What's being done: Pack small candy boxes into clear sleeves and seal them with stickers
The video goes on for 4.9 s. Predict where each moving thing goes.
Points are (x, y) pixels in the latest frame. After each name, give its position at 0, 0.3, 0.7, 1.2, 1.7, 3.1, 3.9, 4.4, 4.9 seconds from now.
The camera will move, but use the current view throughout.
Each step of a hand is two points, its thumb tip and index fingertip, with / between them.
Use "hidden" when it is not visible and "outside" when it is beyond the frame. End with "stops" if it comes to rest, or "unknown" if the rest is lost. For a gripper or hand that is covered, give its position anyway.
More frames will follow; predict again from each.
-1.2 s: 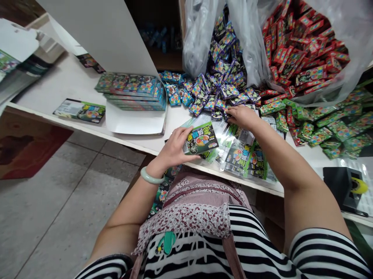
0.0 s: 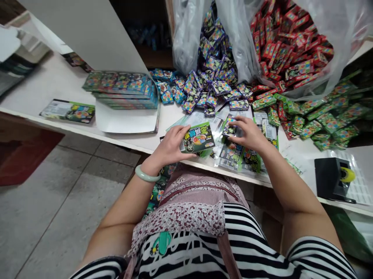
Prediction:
green and black printed candy sleeve: (198, 139) (201, 141) (203, 141) (195, 135) (198, 135) (203, 139) (206, 139) (200, 140) (205, 142)
purple candy boxes: (234, 131) (224, 138) (225, 138) hidden hidden hidden hidden hidden hidden
red and green candy boxes: hidden hidden hidden hidden (287, 101) (251, 132) (223, 136) hidden hidden
purple candy boxes: hidden hidden hidden hidden hidden hidden hidden (233, 131) (227, 139)
left hand: (197, 157)/(193, 124) (198, 159)/(197, 125) (198, 158)/(198, 127) (193, 151)/(190, 122) (195, 149)/(193, 121) (199, 155)/(198, 125) (202, 159)/(202, 125) (197, 157)/(194, 125) (200, 161)/(201, 128)
right hand: (230, 138)/(227, 124) (230, 150)/(220, 137) (228, 149)/(218, 137) (246, 124)/(244, 116) (283, 110)/(289, 105) (248, 139)/(252, 123) (220, 155)/(217, 128) (233, 141)/(231, 127) (230, 151)/(222, 136)

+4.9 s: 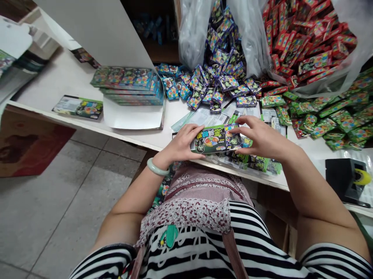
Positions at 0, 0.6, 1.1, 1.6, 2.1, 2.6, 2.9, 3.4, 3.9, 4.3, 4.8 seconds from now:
green and black printed candy sleeve: (210, 139) (209, 145) (195, 132) (175, 135) (172, 133) (199, 138) (206, 141) (208, 140) (207, 135) (214, 137) (213, 152)
purple candy boxes: (233, 137) (229, 147) hidden hidden hidden hidden hidden hidden hidden hidden hidden
blue candy boxes: hidden hidden hidden (181, 86) (212, 113) (237, 130) (234, 143) (230, 138) hidden hidden hidden
left hand: (205, 159)/(206, 126) (203, 161)/(205, 128) (195, 152)/(187, 118) (179, 154)/(165, 122) (176, 152)/(162, 120) (197, 157)/(194, 124) (202, 159)/(202, 125) (202, 162)/(204, 127) (205, 155)/(198, 123) (219, 162)/(205, 128) (208, 146)/(204, 126)
right hand: (235, 149)/(228, 134) (226, 159)/(223, 140) (211, 110)/(205, 109) (180, 96)/(183, 85) (210, 106)/(209, 105) (235, 141)/(232, 123) (234, 155)/(226, 134) (227, 152)/(222, 133) (221, 145)/(217, 129) (226, 133)/(222, 117) (225, 143)/(233, 130)

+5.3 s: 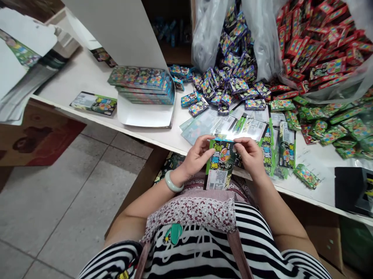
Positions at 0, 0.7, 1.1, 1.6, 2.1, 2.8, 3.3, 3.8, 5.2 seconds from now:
green and black printed candy sleeve: (220, 163) (219, 164) (217, 165) (213, 161) (217, 161) (222, 165) (220, 164) (148, 64) (134, 75)
left hand: (215, 149)/(214, 138) (220, 137)/(215, 137) (214, 142)/(211, 145) (211, 141)/(210, 138) (214, 140)/(213, 135) (221, 142)/(220, 143) (223, 144)/(219, 139) (131, 90)/(124, 74) (202, 139)/(201, 138)
right hand: (234, 142)/(233, 141) (223, 138)/(228, 137) (224, 143)/(227, 144) (259, 145)/(255, 137) (307, 152)/(309, 153) (222, 141)/(230, 142) (219, 139)/(228, 139) (241, 123)/(240, 122) (228, 141)/(227, 141)

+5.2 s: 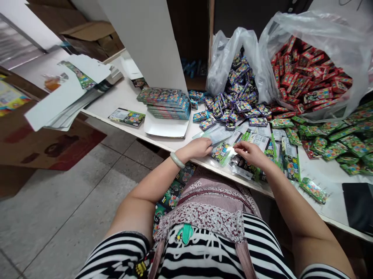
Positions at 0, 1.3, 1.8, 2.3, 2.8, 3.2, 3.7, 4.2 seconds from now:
green and black printed candy sleeve: (223, 152) (224, 160) (218, 170) (216, 163) (228, 151) (225, 147) (227, 140) (239, 163)
left hand: (211, 148)/(210, 147) (210, 150)/(210, 156) (215, 157)/(217, 160) (216, 155)/(218, 157) (219, 153)/(221, 149) (220, 138)/(220, 143) (220, 153)/(222, 154) (231, 154)/(231, 136)
right hand: (234, 149)/(233, 150) (237, 152)/(241, 146) (230, 155)/(231, 151) (228, 157)/(234, 159) (230, 148)/(225, 151) (227, 151)/(226, 145) (229, 159)/(235, 159) (249, 155)/(256, 139)

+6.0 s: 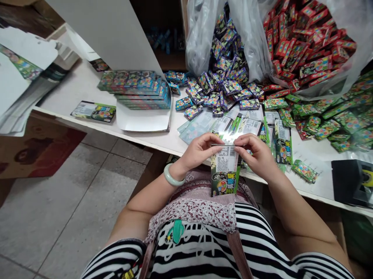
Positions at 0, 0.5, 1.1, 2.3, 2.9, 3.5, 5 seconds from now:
green and black printed candy sleeve: (225, 170) (228, 154) (232, 147) (231, 136) stops
white sticker sheet: (309, 165) (309, 165) (303, 165) (322, 158) (326, 148) (304, 145) (289, 157)
left hand: (225, 148)/(222, 145) (223, 131)/(218, 125) (246, 124)/(245, 121) (304, 147)/(309, 144) (312, 133)/(316, 130) (297, 130)/(299, 128) (296, 136)/(287, 136)
right hand: (235, 147)/(235, 148) (243, 137)/(240, 128) (317, 170)/(328, 166) (347, 168)/(348, 168) (357, 159)/(357, 157) (326, 153)/(328, 148) (319, 151)/(317, 158)

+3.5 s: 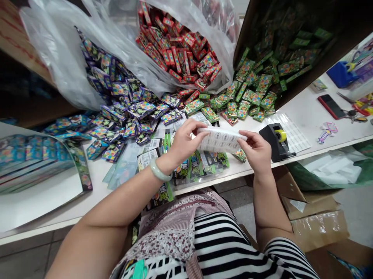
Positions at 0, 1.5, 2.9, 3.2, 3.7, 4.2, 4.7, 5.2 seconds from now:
green and black printed candy sleeve: (153, 172) (153, 172) (153, 172) (153, 172) (153, 172) (153, 172) (153, 172) (154, 179)
white sticker sheet: (221, 140) (210, 160) (211, 149) (218, 146) (240, 145) stops
green candy box: (240, 156) hidden (240, 153) (245, 149) (243, 153) (244, 154) (244, 154) (237, 158)
left hand: (206, 132)/(207, 129) (200, 143)/(198, 143) (198, 139)/(193, 139) (205, 137)/(203, 134) (231, 140)/(232, 134) (234, 160)/(238, 153) (234, 157)/(241, 153) (142, 157)/(142, 149)
right hand: (238, 140)/(238, 133) (221, 147)/(225, 153) (236, 157)/(240, 148) (245, 154)/(247, 148) (247, 159)/(242, 153) (256, 138)/(253, 136) (268, 133)/(268, 133) (177, 175)/(168, 163)

